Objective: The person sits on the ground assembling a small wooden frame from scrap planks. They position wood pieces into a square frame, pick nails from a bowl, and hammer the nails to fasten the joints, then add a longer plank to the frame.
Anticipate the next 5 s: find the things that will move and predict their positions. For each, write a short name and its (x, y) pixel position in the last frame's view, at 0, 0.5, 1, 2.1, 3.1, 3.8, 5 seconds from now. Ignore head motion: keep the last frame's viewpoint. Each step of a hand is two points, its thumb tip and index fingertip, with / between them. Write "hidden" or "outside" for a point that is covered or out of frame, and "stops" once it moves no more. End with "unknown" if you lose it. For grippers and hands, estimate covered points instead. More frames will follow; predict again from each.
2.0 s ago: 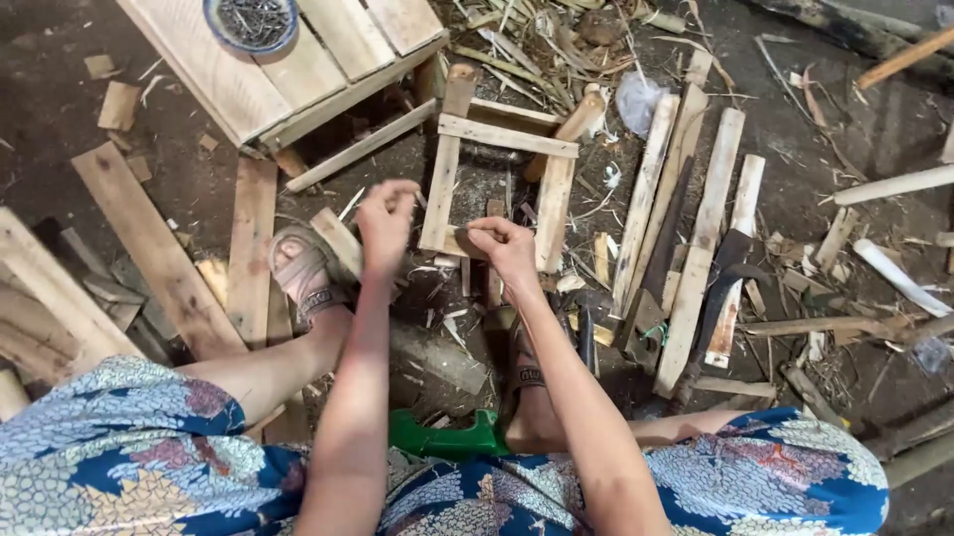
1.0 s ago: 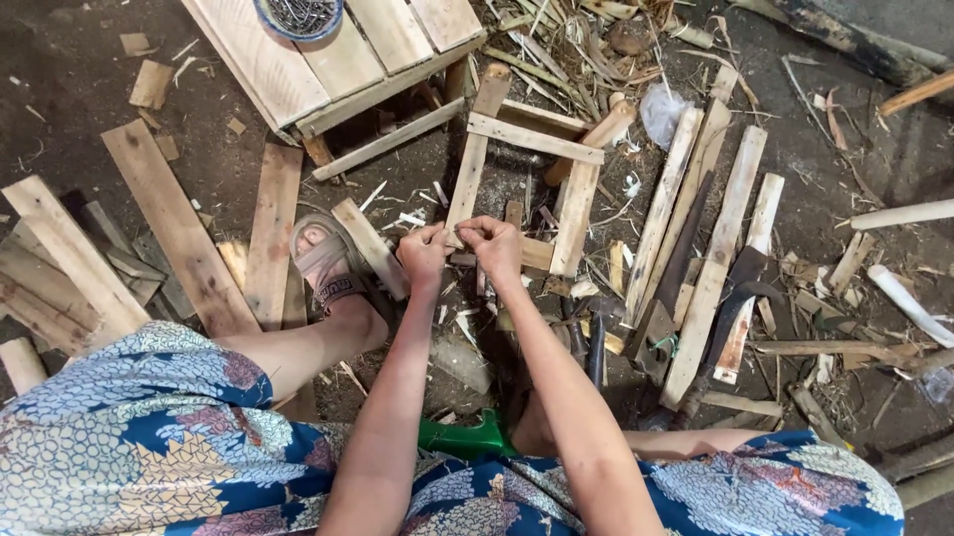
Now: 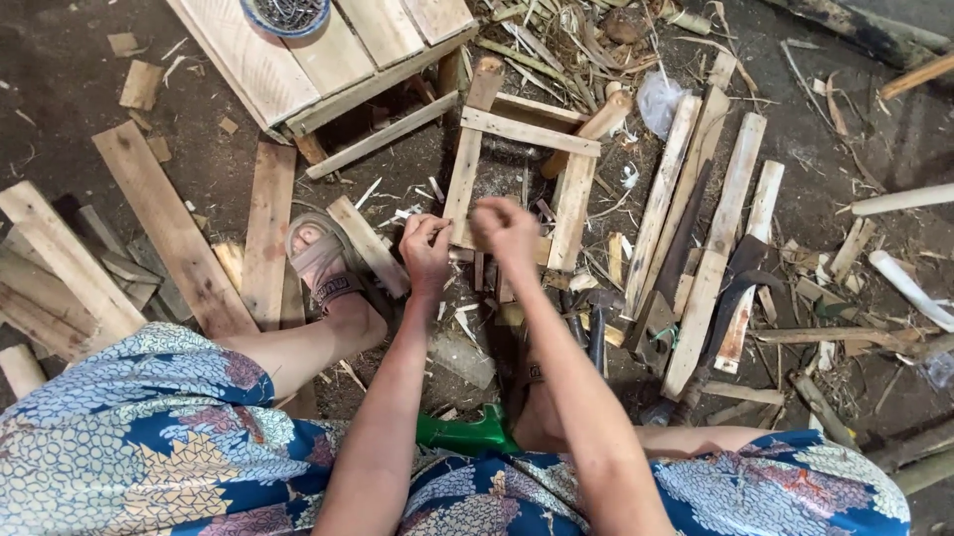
claw hammer: (598, 342) (598, 342) (599, 353) (561, 266) (475, 265) (473, 251) (450, 239)
left hand: (451, 226)/(449, 224) (453, 226)/(449, 219) (452, 226)/(448, 219) (451, 226)/(448, 220) (451, 230)/(447, 229) (446, 228)/(447, 224) (439, 233)/(436, 203)
right hand: (477, 211)/(476, 203) (619, 336)/(631, 342) (590, 345)/(601, 344) (546, 249)/(545, 249) (478, 254)/(480, 245) (495, 238)/(489, 243) (483, 235)/(481, 242)

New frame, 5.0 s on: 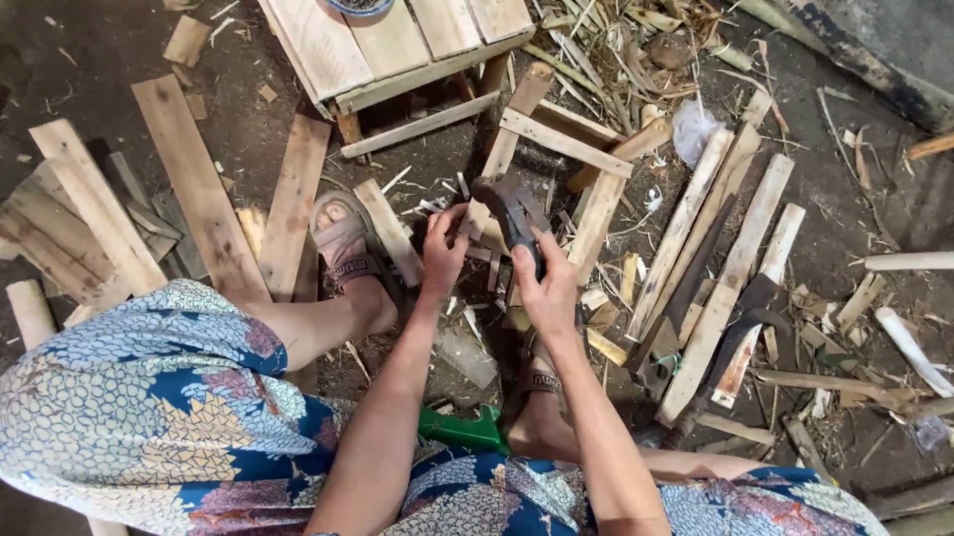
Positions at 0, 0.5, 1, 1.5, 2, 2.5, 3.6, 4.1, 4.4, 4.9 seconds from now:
claw hammer: (523, 243) (537, 269) (536, 269) (529, 265) (508, 257) (506, 253) (559, 239) (649, 343) (626, 354) (605, 350)
left hand: (464, 232)/(466, 201) (486, 225)/(470, 211) (482, 225)/(471, 212) (468, 229)/(466, 209) (457, 234)/(461, 213) (454, 228)/(454, 211) (458, 236)/(457, 214) (485, 257)/(467, 198) (461, 242)/(460, 213) (467, 249)/(464, 222)
right hand: (517, 241)/(511, 247) (532, 261)/(526, 273) (527, 264)/(524, 272) (522, 262)/(518, 276) (501, 253)/(499, 250) (505, 248)/(502, 258) (551, 233)/(558, 225) (666, 315)/(657, 318) (628, 334)/(631, 340) (586, 334)/(606, 335)

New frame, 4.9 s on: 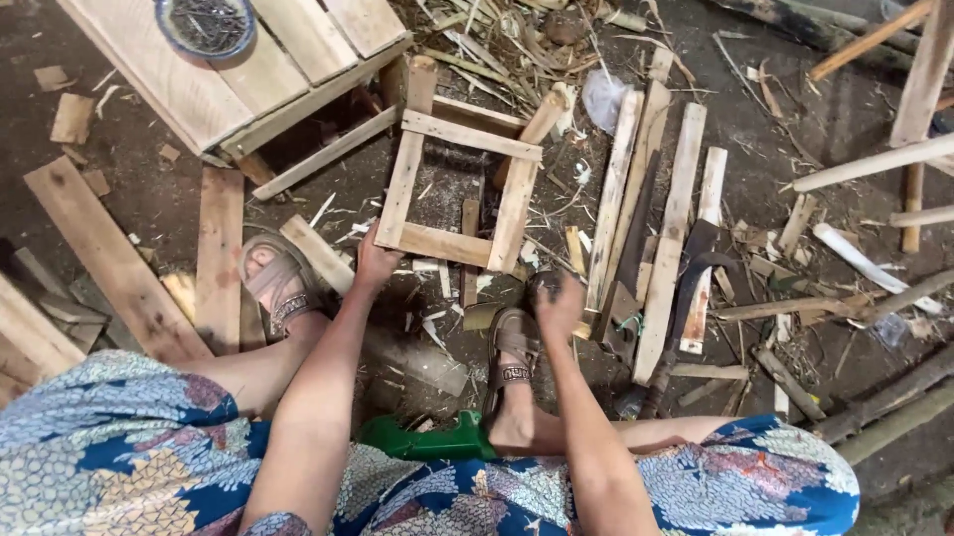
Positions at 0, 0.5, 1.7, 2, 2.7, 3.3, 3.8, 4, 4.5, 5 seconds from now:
left hand: (408, 254)/(397, 228) (405, 252)/(396, 227) (506, 283)/(496, 272) (497, 272)/(496, 263) (499, 274)/(490, 268) (479, 242)/(465, 261) (463, 244)/(458, 261) (422, 256)/(447, 264) (394, 288)/(425, 281) (345, 274)/(347, 277)
right hand: (545, 306)/(565, 302) (484, 275)/(501, 267) (513, 238)/(513, 233) (516, 245)/(513, 237) (514, 241)/(511, 239) (512, 243)/(510, 239) (557, 247)/(535, 246) (557, 279)/(546, 277) (538, 301)/(532, 298) (549, 290)/(543, 289)

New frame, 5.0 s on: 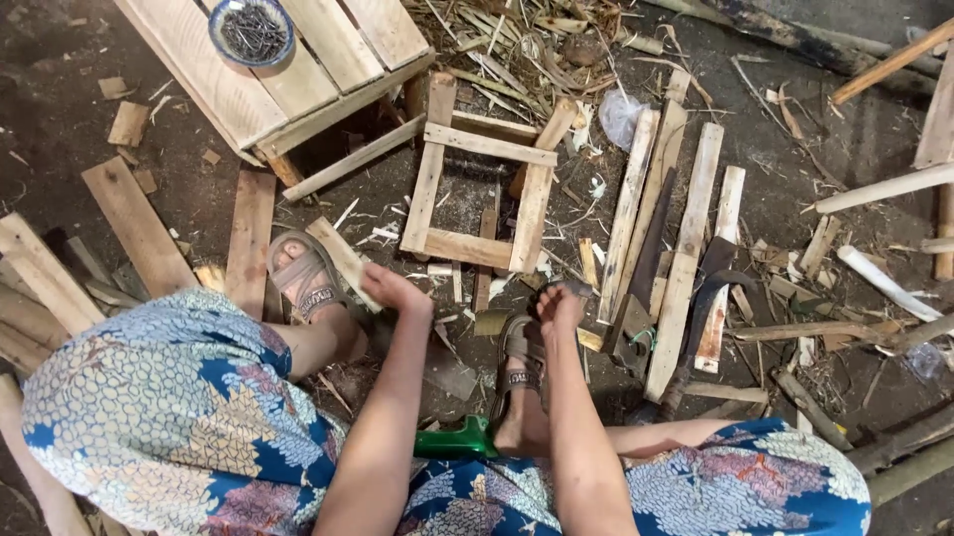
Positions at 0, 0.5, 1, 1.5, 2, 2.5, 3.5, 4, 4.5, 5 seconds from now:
blue-rimmed bowl of nails: (252, 31) (252, 31) (252, 31) (265, 28) (443, 100) (577, 186) (591, 206) (588, 210) (595, 219) (594, 226)
left hand: (368, 261)/(370, 265) (427, 217)/(421, 210) (389, 193)/(373, 186) (259, 44)/(249, 36) (417, 113)/(420, 95) (544, 196)/(551, 158) (556, 211)/(563, 170) (552, 217)/(560, 175) (561, 223)/(567, 186) (559, 231)/(571, 188)
right hand: (566, 286)/(560, 286) (535, 239)/(536, 236) (537, 239)/(534, 238) (560, 242)/(552, 238) (610, 219)/(616, 210) (665, 215)/(616, 181) (623, 239)/(576, 201) (646, 238)/(593, 204) (611, 215)/(601, 200) (592, 225)/(598, 213)

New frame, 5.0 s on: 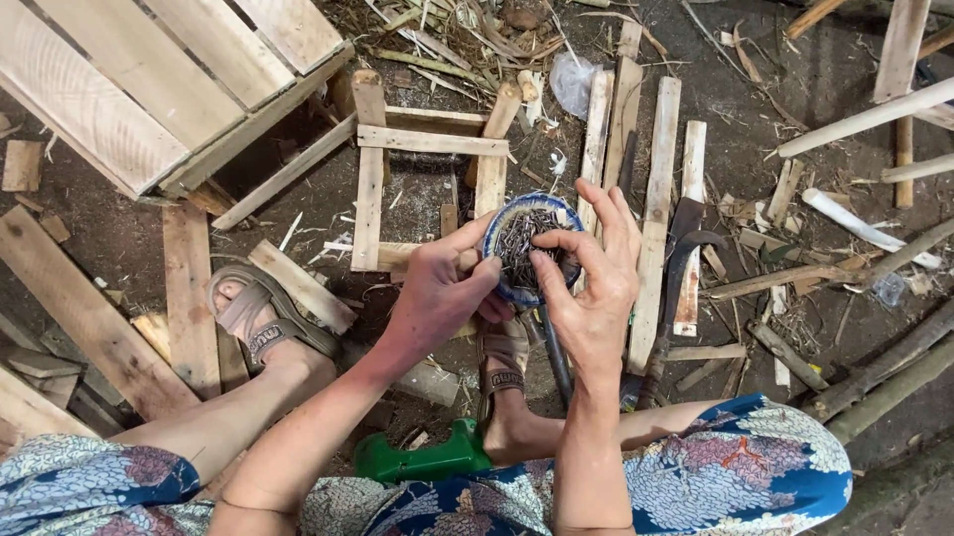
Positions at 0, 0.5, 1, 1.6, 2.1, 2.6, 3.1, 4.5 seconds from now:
right hand: (529, 251)/(533, 239) (541, 243)/(543, 234) (533, 252)/(556, 224) (536, 254)/(553, 231) (554, 266)/(557, 221) (578, 234)/(565, 208) (551, 243)/(554, 240) (561, 247)/(560, 231)

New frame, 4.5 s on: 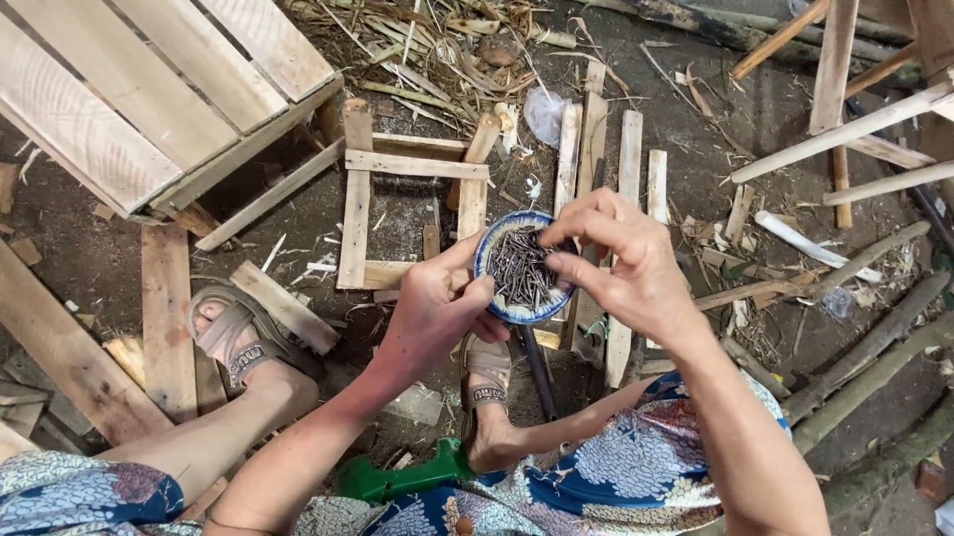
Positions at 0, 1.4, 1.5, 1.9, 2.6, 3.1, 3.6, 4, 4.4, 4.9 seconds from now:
blue-rimmed bowl of nails: (526, 266) (531, 277) (532, 276) (534, 279) (327, 126) (77, 65) (68, 73) (74, 84) stops
small metal nail: hidden hidden hidden (563, 307) (591, 250) (574, 253) (559, 262) (517, 244) (481, 275) (483, 266)
left hand: (489, 280)/(493, 228) (496, 289)/(505, 234) (496, 290)/(504, 236) (498, 294)/(506, 240) (307, 131)/(304, 107) (69, 96)/(39, 77) (73, 113)/(15, 96) (348, 199)/(341, 185) (453, 285)/(444, 254) (454, 261)/(452, 262)
right hand: (543, 259)/(542, 244) (558, 311)/(570, 292) (565, 304)/(577, 297) (562, 311)/(571, 314) (604, 251)/(592, 241) (591, 252)/(583, 241) (577, 266)/(569, 253) (527, 228)/(528, 228) (493, 266)/(491, 269) (491, 262)/(490, 263)

